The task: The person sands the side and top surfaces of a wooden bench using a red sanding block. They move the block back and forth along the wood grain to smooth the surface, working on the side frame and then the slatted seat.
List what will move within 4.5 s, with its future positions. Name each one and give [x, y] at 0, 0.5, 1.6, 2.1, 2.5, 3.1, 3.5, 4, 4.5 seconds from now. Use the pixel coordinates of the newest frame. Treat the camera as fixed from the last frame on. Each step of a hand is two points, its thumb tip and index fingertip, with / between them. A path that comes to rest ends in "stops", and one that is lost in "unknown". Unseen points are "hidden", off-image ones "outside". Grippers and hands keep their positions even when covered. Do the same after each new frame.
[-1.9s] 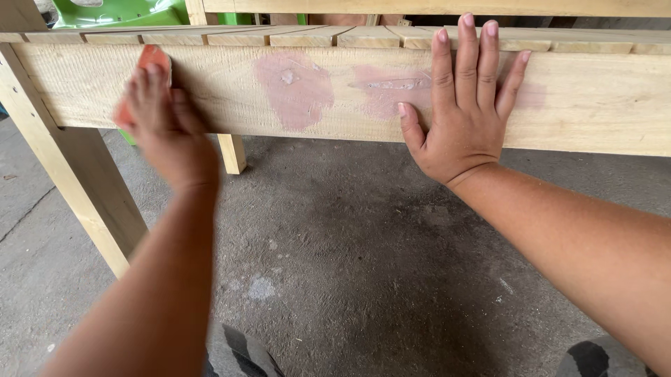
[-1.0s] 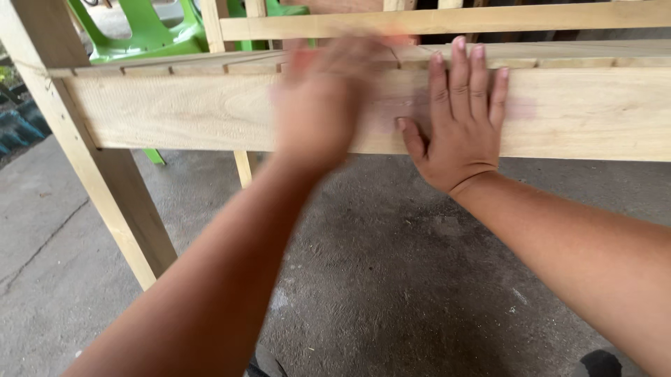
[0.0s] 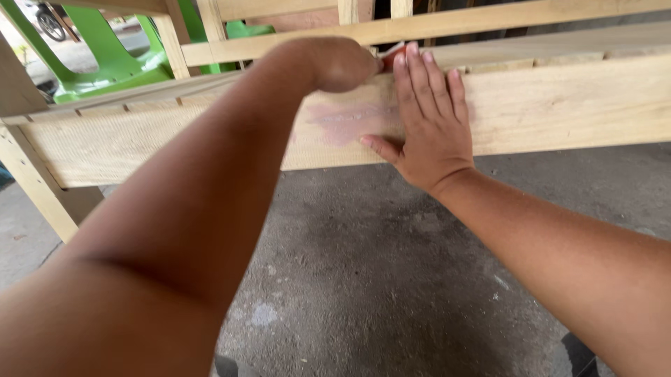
red-orange sanding block: [388, 59] [377, 45] [407, 9] [402, 35] [394, 31] [431, 26] [407, 28] [423, 38] [378, 31]
left hand: [373, 69]/[360, 84] [385, 67]/[366, 58] [440, 41]/[416, 17] [424, 33]/[420, 34] [411, 33]/[412, 27] [447, 32]/[458, 19] [418, 35]/[427, 24] [436, 40]/[451, 40] [395, 33]/[397, 33]
right hand: [362, 136]/[407, 57] [386, 88]/[416, 20] [519, 48]/[488, 8] [519, 36]/outside outside [468, 38]/[460, 35] [474, 34]/[464, 29] [460, 44]/[454, 33] [453, 40]/[447, 15]

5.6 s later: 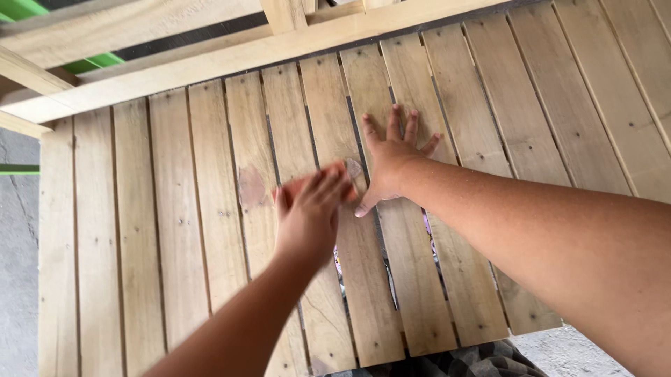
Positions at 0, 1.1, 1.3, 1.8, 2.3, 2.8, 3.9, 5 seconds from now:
red-orange sanding block: [313, 186] [272, 85] [275, 97] [279, 140] [284, 233] [257, 187] [236, 108] [267, 224]
left hand: [326, 191]/[342, 167] [278, 77]/[275, 50] [310, 102]/[301, 75] [301, 147]/[300, 131] [309, 223]/[318, 210] [280, 195]/[288, 170] [265, 108]/[266, 86] [281, 217]/[281, 189]
right hand: [362, 219]/[369, 112] [358, 216]/[367, 112] [360, 216]/[367, 113] [355, 224]/[361, 122] [349, 220]/[359, 120] [325, 224]/[337, 123] [333, 226]/[332, 124] [336, 222]/[332, 123]

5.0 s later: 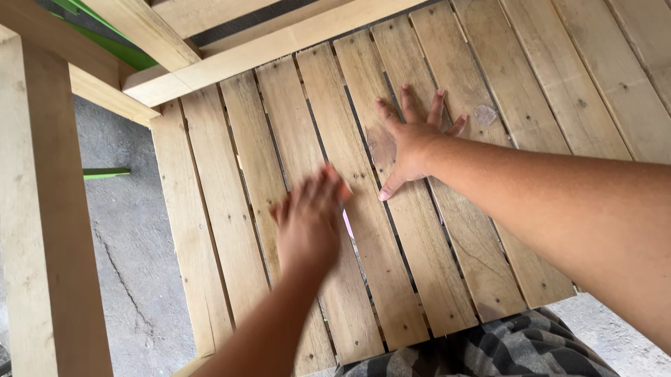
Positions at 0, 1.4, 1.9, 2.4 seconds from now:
red-orange sanding block: [312, 199] [303, 207] [261, 114] [243, 200]
left hand: [328, 193]/[327, 164] [318, 203]/[326, 183] [283, 111]/[279, 89] [265, 201]/[264, 177]
right hand: [384, 202]/[385, 96] [391, 195]/[365, 102] [372, 194]/[356, 102] [366, 193]/[359, 93]

